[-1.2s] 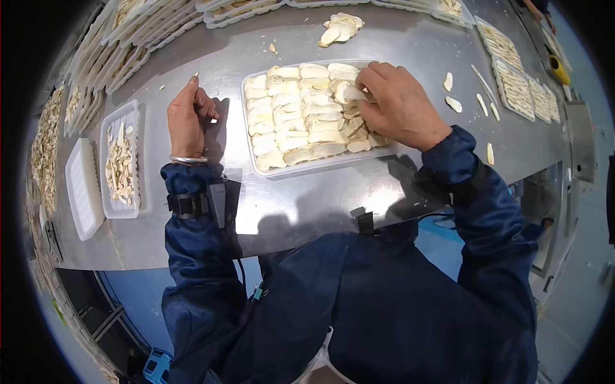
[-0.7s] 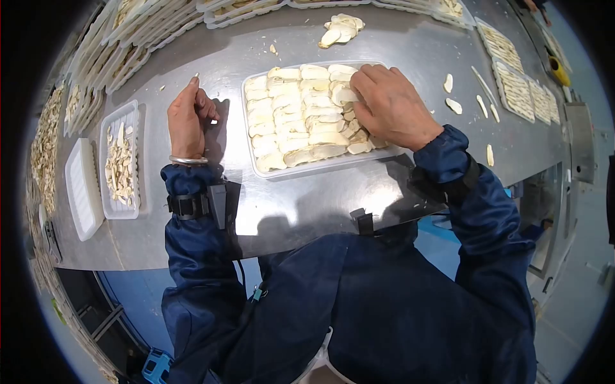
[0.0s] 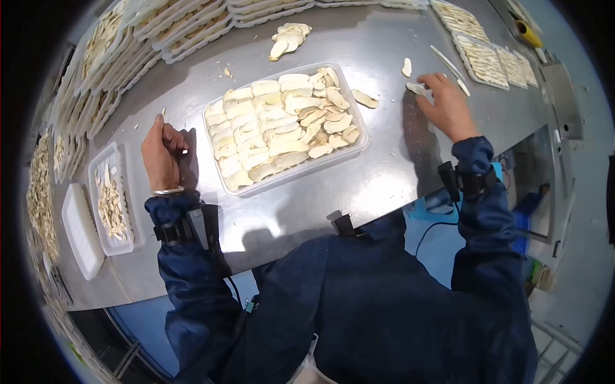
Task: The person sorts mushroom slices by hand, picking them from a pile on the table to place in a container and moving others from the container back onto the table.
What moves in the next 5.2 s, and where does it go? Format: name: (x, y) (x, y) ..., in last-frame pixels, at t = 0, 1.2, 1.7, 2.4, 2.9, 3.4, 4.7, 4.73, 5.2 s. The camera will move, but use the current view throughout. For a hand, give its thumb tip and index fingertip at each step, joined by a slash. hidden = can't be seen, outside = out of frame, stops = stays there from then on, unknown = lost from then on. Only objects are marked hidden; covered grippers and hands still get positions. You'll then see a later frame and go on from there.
long brown-edged mushroom slice: (364, 98) (369, 89) (386, 101) (377, 94) (309, 110) (305, 111) (311, 119) stops
right hand: (420, 97)/(421, 83) (381, 100)/(382, 94) (400, 95)/(398, 100) (388, 101)/(390, 92) (324, 115)/(321, 100) (339, 104)/(340, 87) (327, 123)/(327, 111) (326, 123)/(326, 111) (325, 120)/(323, 105)

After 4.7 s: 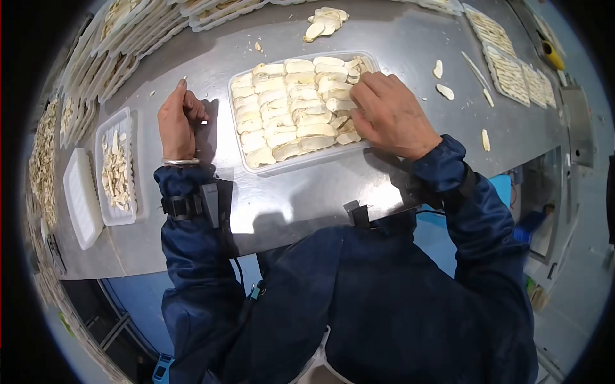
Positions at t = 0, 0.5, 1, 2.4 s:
short white mushroom slice: (445, 91) (445, 91) (446, 90) (340, 114)
right hand: (361, 111)/(362, 98) (360, 108)/(359, 92) (452, 98)/(456, 91) (455, 70)/(448, 60)

